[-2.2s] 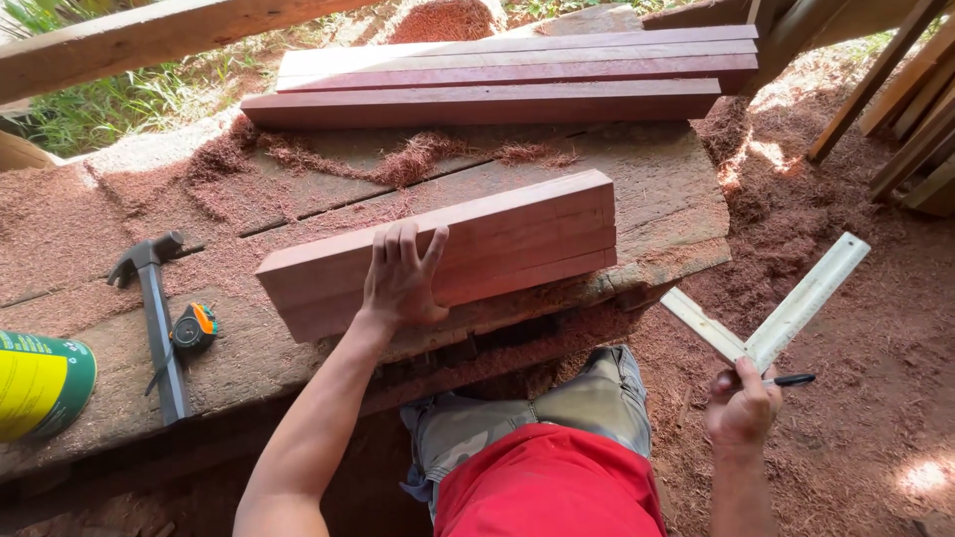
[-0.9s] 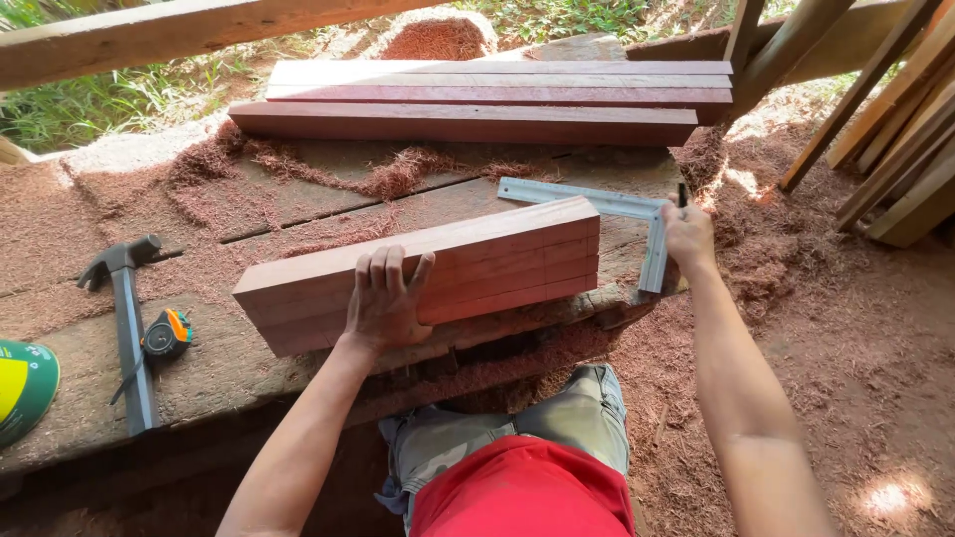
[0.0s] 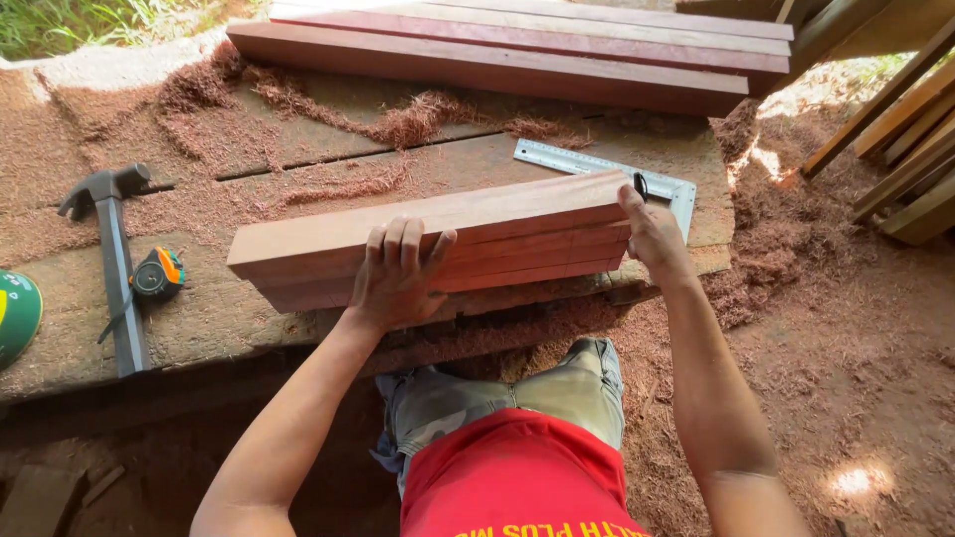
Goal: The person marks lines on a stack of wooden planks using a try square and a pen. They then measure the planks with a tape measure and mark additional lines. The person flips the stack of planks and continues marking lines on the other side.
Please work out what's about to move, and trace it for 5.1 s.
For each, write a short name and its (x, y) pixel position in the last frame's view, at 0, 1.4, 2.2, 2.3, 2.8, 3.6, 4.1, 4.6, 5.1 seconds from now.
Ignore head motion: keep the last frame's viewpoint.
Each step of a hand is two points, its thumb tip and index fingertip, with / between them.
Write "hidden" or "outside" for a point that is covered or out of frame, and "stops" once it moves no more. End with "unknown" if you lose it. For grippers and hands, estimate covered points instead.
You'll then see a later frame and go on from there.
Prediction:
stack of short wooden planks: (440, 242) (442, 259) (455, 258) (454, 261) (461, 258) (456, 260) (445, 259) stops
metal try square: (621, 175) (621, 175) (621, 175) (621, 175) (621, 175) (621, 175) (621, 175) (621, 175) (650, 192)
black and white pen: (640, 185) (651, 233) (652, 259) (646, 265) (655, 264) (674, 273) (648, 287) (683, 294) (704, 222)
left hand: (444, 293)/(449, 230) (433, 315)/(414, 281) (242, 316)/(235, 297) (245, 316)/(238, 301) (253, 313)/(243, 303) (251, 315)/(247, 305) (314, 338)/(320, 315) (312, 344)/(320, 313) (542, 286)/(540, 258)
right hand: (627, 191)/(630, 229) (640, 235)/(629, 261) (632, 262)/(633, 255) (630, 262)/(632, 256) (637, 262)/(636, 253) (642, 265)/(644, 250) (621, 292)/(638, 259) (659, 279)/(665, 263) (694, 241)/(721, 239)

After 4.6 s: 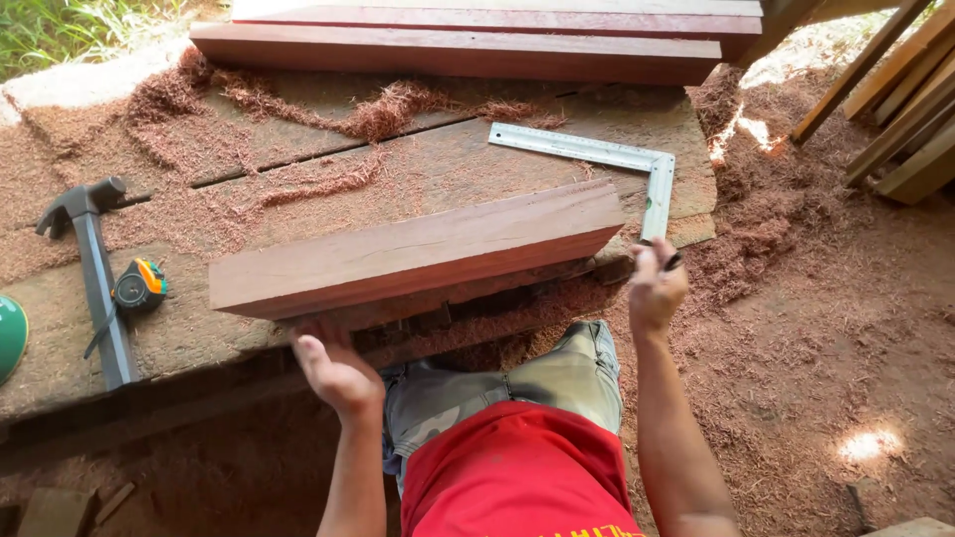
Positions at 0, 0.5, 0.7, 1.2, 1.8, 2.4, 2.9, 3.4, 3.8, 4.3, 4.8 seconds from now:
stack of short wooden planks: (421, 251) (421, 251) (421, 251) (421, 251) (421, 251) (421, 251) (437, 246) (435, 245) (424, 218) (420, 200) (417, 208)
metal try square: (609, 152) (634, 165) (709, 197) (863, 240) (704, 203) (616, 161) stops
black and white pen: (670, 264) (687, 190) (737, 228) (930, 374) (784, 258) (674, 219) (622, 244) (607, 247) (602, 213) (587, 190) (584, 178)
left hand: (301, 339)/(308, 309) (520, 263)/(516, 235) (541, 258)/(531, 222) (547, 244)/(541, 221) (426, 288)/(398, 260) (332, 330)/(258, 315) (446, 284)/(423, 234) (445, 271)/(422, 233) (435, 257)/(409, 187) (433, 239)/(409, 155) (432, 233)/(407, 170)
right hand: (645, 251)/(651, 234) (678, 210)/(705, 206) (737, 250)/(758, 245) (898, 331)/(866, 327) (755, 241)/(738, 249) (652, 211)/(659, 192) (577, 255)/(599, 246) (571, 249)/(586, 251) (565, 226)/(581, 227) (557, 198)/(573, 192) (563, 183)/(570, 185)

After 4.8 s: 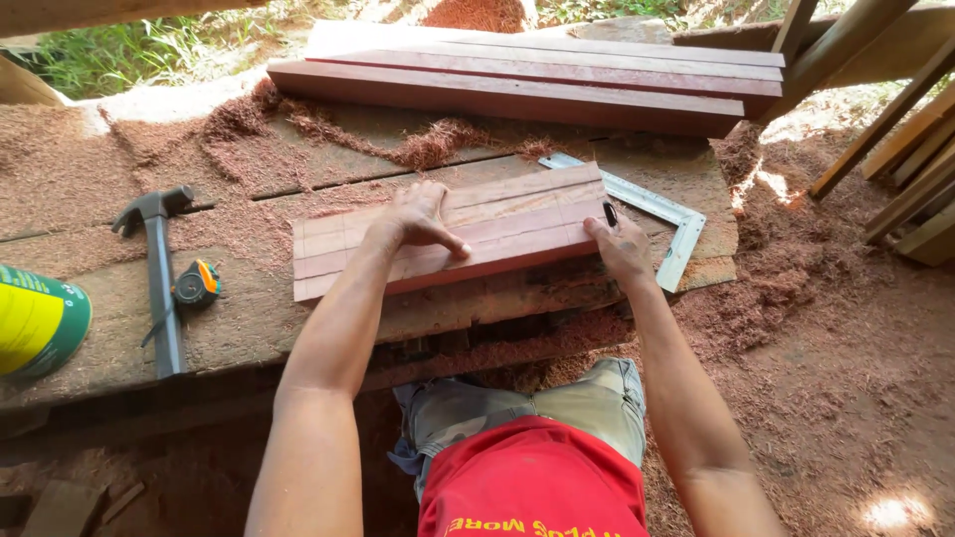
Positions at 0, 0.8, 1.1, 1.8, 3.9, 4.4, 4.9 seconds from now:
stack of short wooden planks: (452, 231) (459, 240) (438, 254) stops
metal try square: (648, 203) (647, 190) (648, 197) (789, 268) (273, 170) (297, 207) (297, 207)
black and white pen: (610, 215) (705, 230) (684, 233) (837, 368) hidden hidden (695, 327)
left hand: (464, 256)/(444, 197) (469, 274)/(457, 193) (518, 296)/(509, 189) (520, 290)/(510, 196) (294, 201)/(283, 202) (199, 242)/(192, 230) (222, 281)/(180, 262)
right hand: (590, 218)/(595, 221) (675, 229)/(709, 227) (675, 242)/(716, 235) (795, 338)/(792, 338) unknown

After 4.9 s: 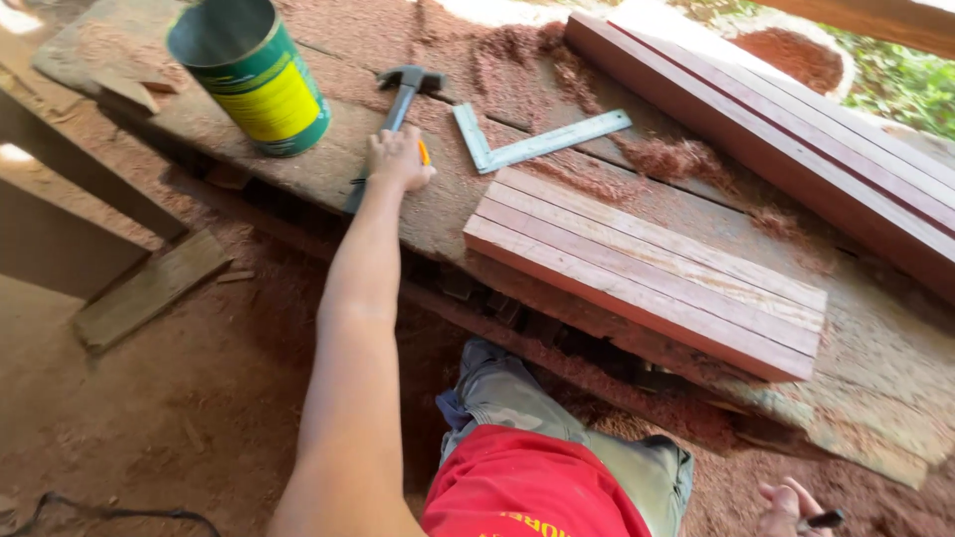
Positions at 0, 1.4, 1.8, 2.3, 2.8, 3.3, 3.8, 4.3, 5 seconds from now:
black and white pen: (819, 521) (741, 494) outside (821, 447) outside (877, 417) (866, 422) stops
orange and black tape measure: (418, 155) (565, 387) (474, 305) (535, 344) (469, 309) (411, 287) (407, 279) stops
left hand: (433, 171)/(415, 136) (592, 405)/(589, 384) (504, 318)/(491, 295) (566, 364)/(561, 317) (501, 321)/(478, 276) (436, 300)/(405, 248) stops
right hand: (790, 491)/(787, 492) (711, 490)/(723, 481) outside (781, 420)/(775, 414) outside (889, 395)/(892, 386) (880, 400)/(885, 390) stops

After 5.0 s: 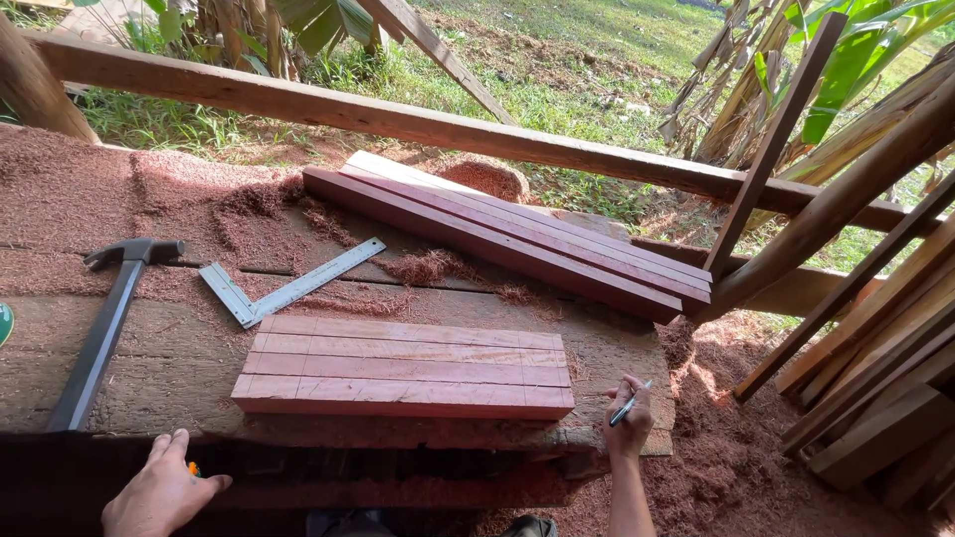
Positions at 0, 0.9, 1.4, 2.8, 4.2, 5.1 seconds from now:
black and white pen: (627, 406) (626, 406) (626, 406) (556, 510) outside outside
orange and black tape measure: (191, 468) (192, 470) (192, 469) (430, 509) outside outside
left hand: (226, 479)/(177, 429) (225, 481)/(178, 432) (227, 481)/(177, 432) (450, 524)/(444, 474) outside/(494, 517) outside/(494, 519)
right hand: (626, 384)/(626, 377) (623, 384)/(625, 377) (623, 382)/(625, 374) (524, 493)/(525, 485) outside/(493, 534) outside/(492, 534)

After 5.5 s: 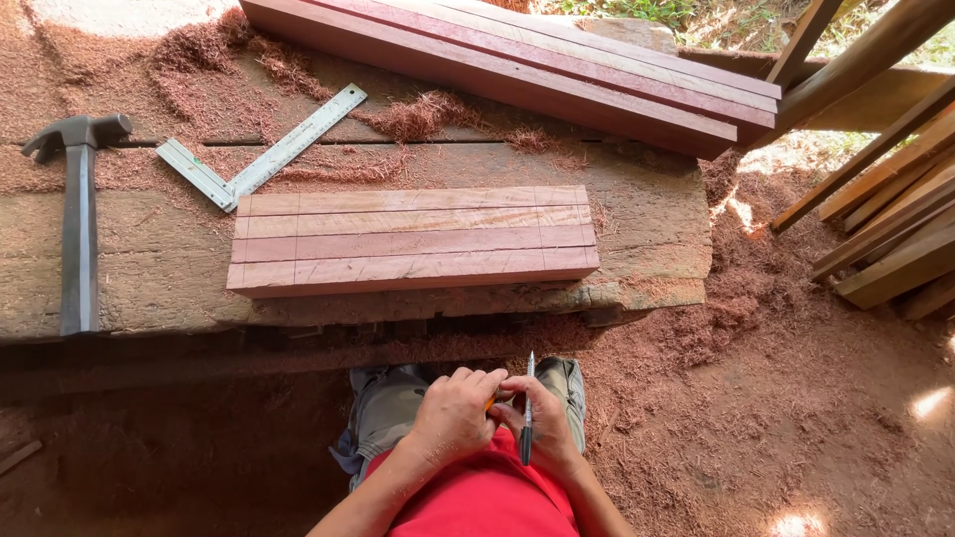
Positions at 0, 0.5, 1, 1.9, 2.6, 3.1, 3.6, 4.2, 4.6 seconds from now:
black and white pen: (528, 410) (765, 295) (723, 268) (608, 317) (669, 289) (663, 287) stops
orange and black tape measure: (491, 401) (275, 300) (296, 270) (293, 272) stops
left hand: (491, 412)/(501, 373) (301, 299)/(289, 284) (325, 267)/(308, 265) (322, 264)/(302, 261) stops
right hand: (495, 408)/(501, 386) (739, 258)/(751, 255) (702, 243)/(711, 243) (591, 287)/(598, 280) (683, 263)/(677, 258) (674, 262)/(670, 258) stops

